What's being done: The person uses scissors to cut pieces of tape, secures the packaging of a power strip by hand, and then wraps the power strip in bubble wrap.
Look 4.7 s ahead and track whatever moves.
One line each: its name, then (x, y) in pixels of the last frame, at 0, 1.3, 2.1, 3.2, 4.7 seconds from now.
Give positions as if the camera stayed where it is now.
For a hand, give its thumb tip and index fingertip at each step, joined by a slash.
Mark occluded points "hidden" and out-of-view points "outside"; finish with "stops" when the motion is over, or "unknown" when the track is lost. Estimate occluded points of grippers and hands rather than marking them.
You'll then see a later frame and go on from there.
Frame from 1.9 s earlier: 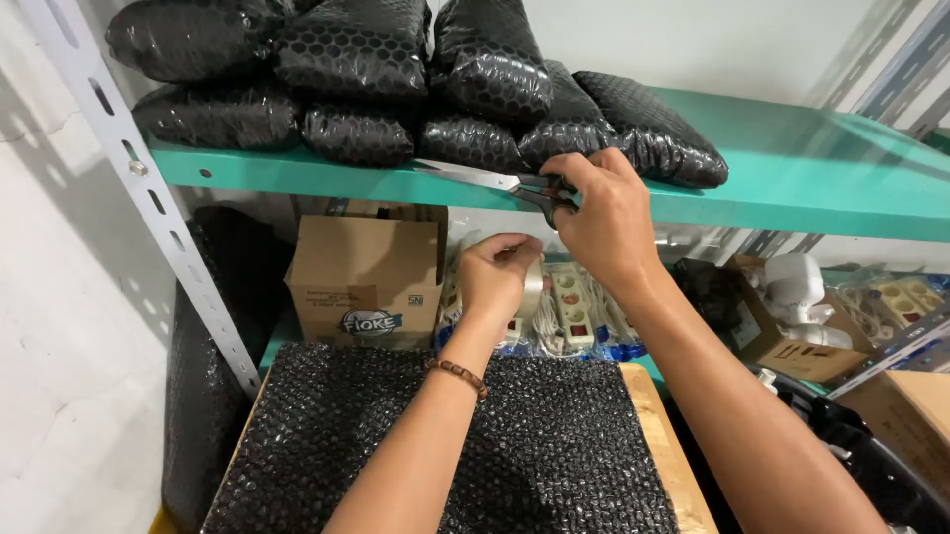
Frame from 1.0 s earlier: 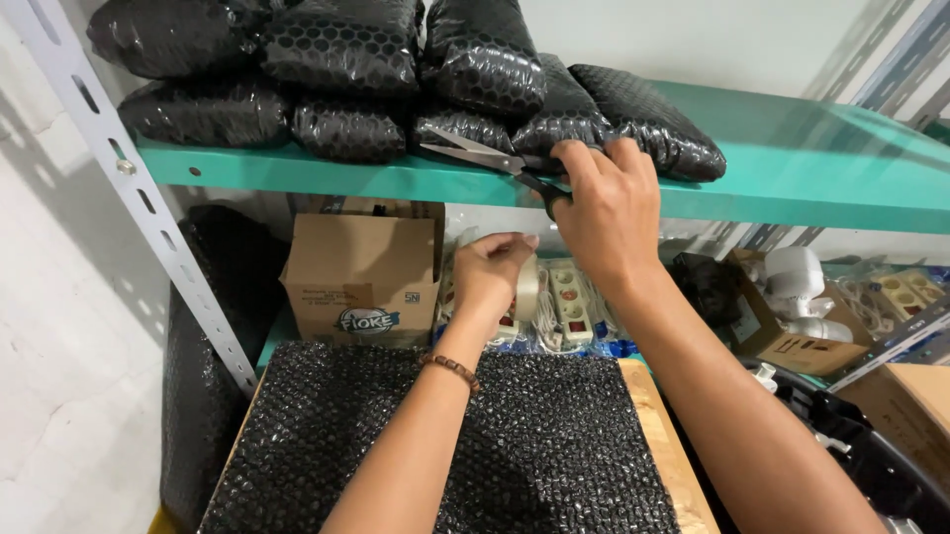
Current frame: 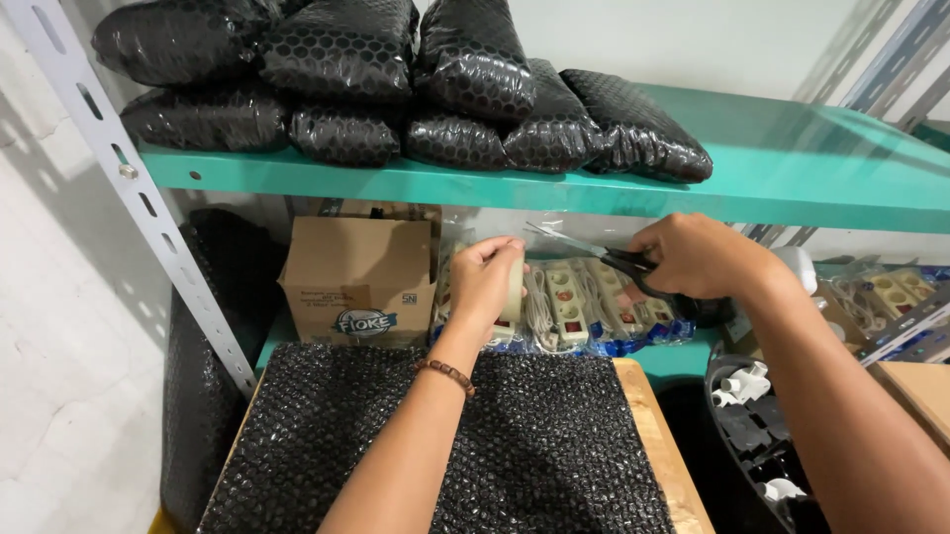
scissors with black and green handles: (606, 254) (573, 242) (495, 242) (474, 176) (569, 254)
roll of clear tape: (508, 288) (500, 299) (501, 311) (482, 284) (477, 284)
left hand: (521, 249)/(524, 243) (516, 262)/(517, 257) (518, 290)/(526, 278) (501, 238)/(499, 233) (485, 246)/(488, 238)
right hand: (632, 300)/(627, 261) (601, 280)/(597, 247) (544, 275)/(514, 238) (522, 199)/(504, 164) (588, 308)/(591, 266)

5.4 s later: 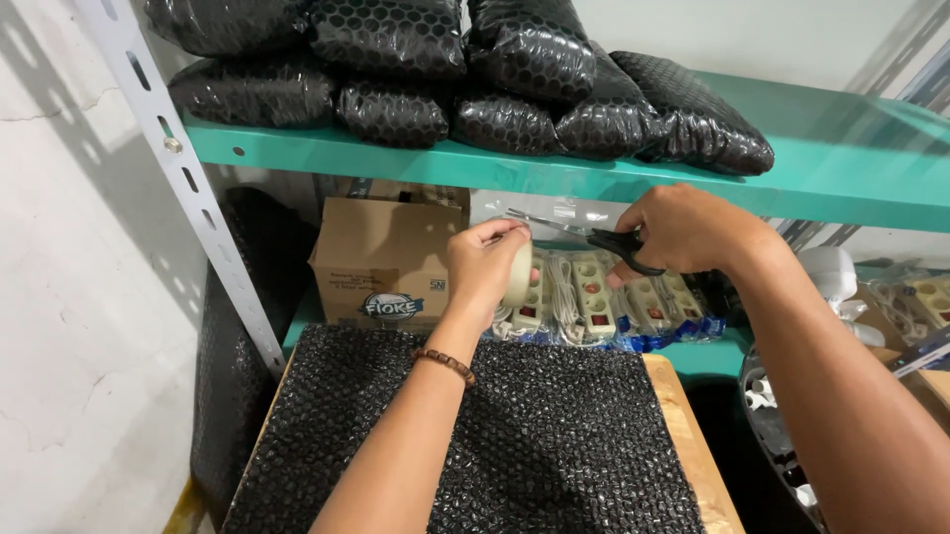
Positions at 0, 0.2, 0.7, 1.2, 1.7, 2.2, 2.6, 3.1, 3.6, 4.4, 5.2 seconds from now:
scissors with black and green handles: (589, 234) (587, 246) (533, 240) (505, 243) (494, 215) (463, 187) (454, 149) (439, 151) (439, 165) (469, 160) (551, 237)
roll of clear tape: (514, 274) (512, 285) (515, 307) (505, 309) (472, 290) (460, 289) (457, 279) (452, 273) stops
left hand: (526, 235)/(526, 225) (531, 249)/(532, 242) (532, 279)/(533, 268) (530, 298)/(537, 276) (483, 269)/(490, 244) (473, 254)/(472, 239) (470, 235)/(467, 229) (455, 226)/(460, 219) (457, 218)/(460, 215) (456, 221)/(461, 220) (460, 219)/(468, 220)
right hand: (620, 277)/(615, 241) (619, 282)/(615, 251) (554, 275)/(544, 230) (538, 273)/(523, 242) (508, 259)/(505, 226) (503, 233)/(486, 196) (498, 191)/(487, 158) (488, 175)/(480, 147) (481, 168)/(479, 152) (488, 201)/(498, 151) (558, 290)/(579, 249)

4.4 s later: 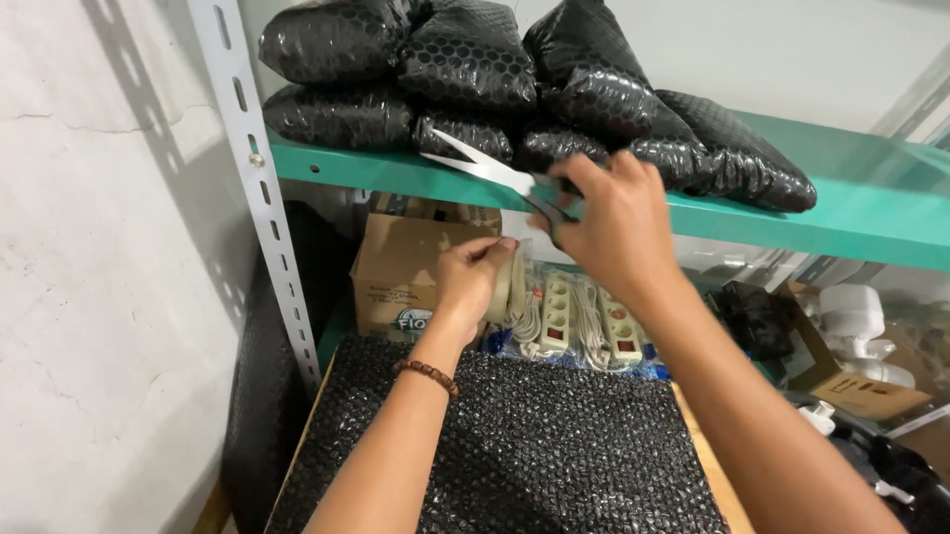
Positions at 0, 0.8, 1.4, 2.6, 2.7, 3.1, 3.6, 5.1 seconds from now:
scissors with black and green handles: (528, 185) (599, 261) (570, 248) (557, 360) (567, 367) (614, 376) (707, 429) (698, 468)
roll of clear tape: (497, 286) (502, 287) (501, 287) (570, 379) (580, 381) (624, 388) (686, 431) (784, 402)
left hand: (508, 242)/(511, 241) (512, 240)/(517, 241) (516, 242)/(519, 242) (594, 334)/(583, 325) (585, 339)/(598, 329) (637, 337)/(644, 337) (682, 396)/(693, 385) (803, 395)/(769, 346)
right hand: (543, 225)/(558, 179) (609, 312)/(625, 274) (581, 297)/(600, 269) (592, 411)/(615, 403) (593, 435)/(624, 410) (663, 441)/(666, 403) (726, 468)/(732, 448) (819, 367)/(821, 366)

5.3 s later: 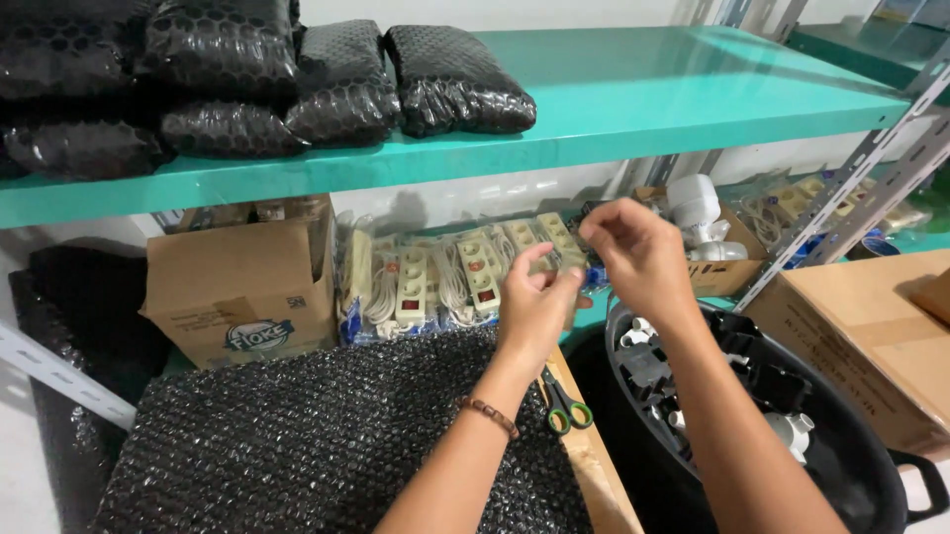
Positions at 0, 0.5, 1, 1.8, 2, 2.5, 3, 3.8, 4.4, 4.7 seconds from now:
roll of clear tape: (564, 294) (580, 234) (570, 237) (566, 231) (564, 230) (564, 228) (560, 225) (544, 229) stops
black bubble wrap sheet: (338, 457) (338, 457) (338, 457) (338, 457) (338, 457) (338, 457) (338, 457) (352, 460) (383, 453) (375, 454)
left hand: (578, 275)/(550, 248) (593, 237)/(597, 228) (586, 211)/(582, 219) (586, 209)/(582, 211) (576, 208)/(571, 213) (581, 216)/(571, 217) (577, 221)/(559, 212) (378, 403)/(371, 379) (388, 450)/(353, 415) (376, 411)/(348, 384)
right hand: (583, 229)/(579, 225) (590, 159)/(593, 158) (580, 145)/(586, 140) (573, 142)/(583, 135) (572, 145)/(592, 125) (572, 161)/(595, 129) (568, 162)/(595, 130) (500, 314)/(495, 313) (402, 421)/(406, 384) (400, 421)/(404, 387)

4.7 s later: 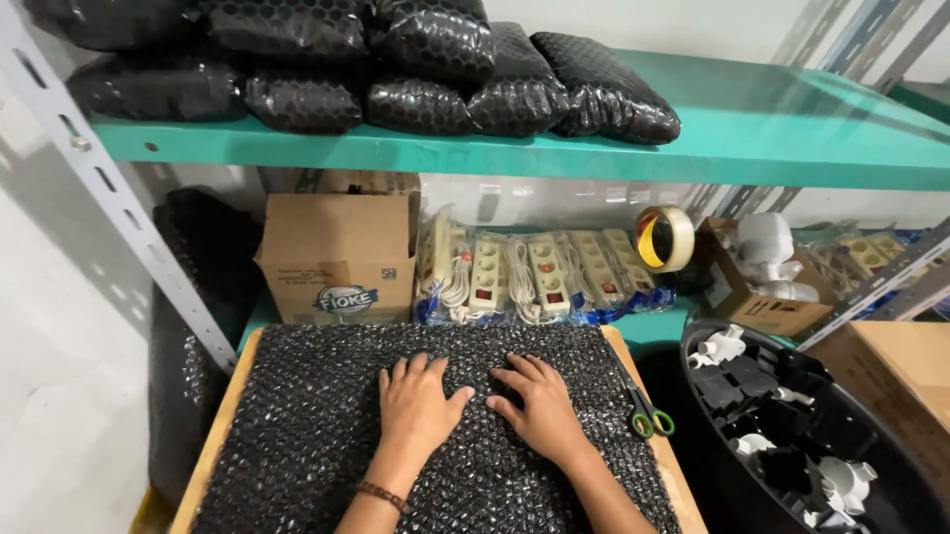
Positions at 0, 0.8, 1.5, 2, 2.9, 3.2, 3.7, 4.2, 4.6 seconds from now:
bagged white power strip: (539, 276) (539, 276) (534, 273) (537, 270) (530, 285) (497, 339) (469, 401) (454, 433) (460, 490)
left hand: (470, 388)/(442, 359) (525, 304)/(527, 285) (524, 274)/(514, 276) (529, 264)/(521, 268) (488, 276)/(471, 277) (442, 302)/(421, 307) (397, 393)/(389, 382) (375, 454)/(378, 433) (386, 512)/(384, 475)
right hand: (488, 401)/(491, 371) (542, 297)/(558, 284) (528, 287)/(563, 282) (541, 281)/(563, 277) (551, 274)/(571, 275) (546, 333)/(533, 316) (532, 364)/(522, 343) (528, 444)/(532, 393) (538, 496)/(548, 430)

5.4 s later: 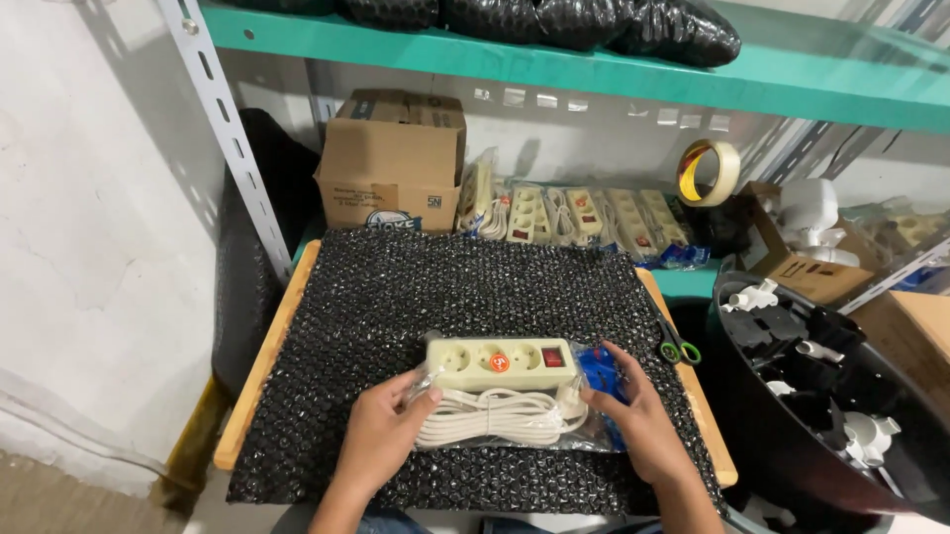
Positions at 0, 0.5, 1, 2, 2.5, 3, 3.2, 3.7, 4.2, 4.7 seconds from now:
bagged white power strip: (505, 393) (505, 368) (509, 380) (507, 393) stops
left hand: (438, 394)/(434, 365) (442, 370)/(432, 347) (445, 380)/(440, 364) (432, 384)/(429, 365) (458, 411)/(434, 346) (434, 395)/(440, 365) (433, 396)/(443, 367) (431, 392)/(435, 372) (456, 409)/(455, 364) (457, 410)/(454, 365)
right hand: (584, 388)/(600, 340) (579, 370)/(600, 322) (584, 367)/(605, 330) (601, 369)/(609, 347) (606, 373)/(614, 350) (614, 378)/(616, 349) (587, 375)/(592, 345) (550, 397)/(567, 346) (445, 411)/(451, 353) (572, 403)/(583, 354)

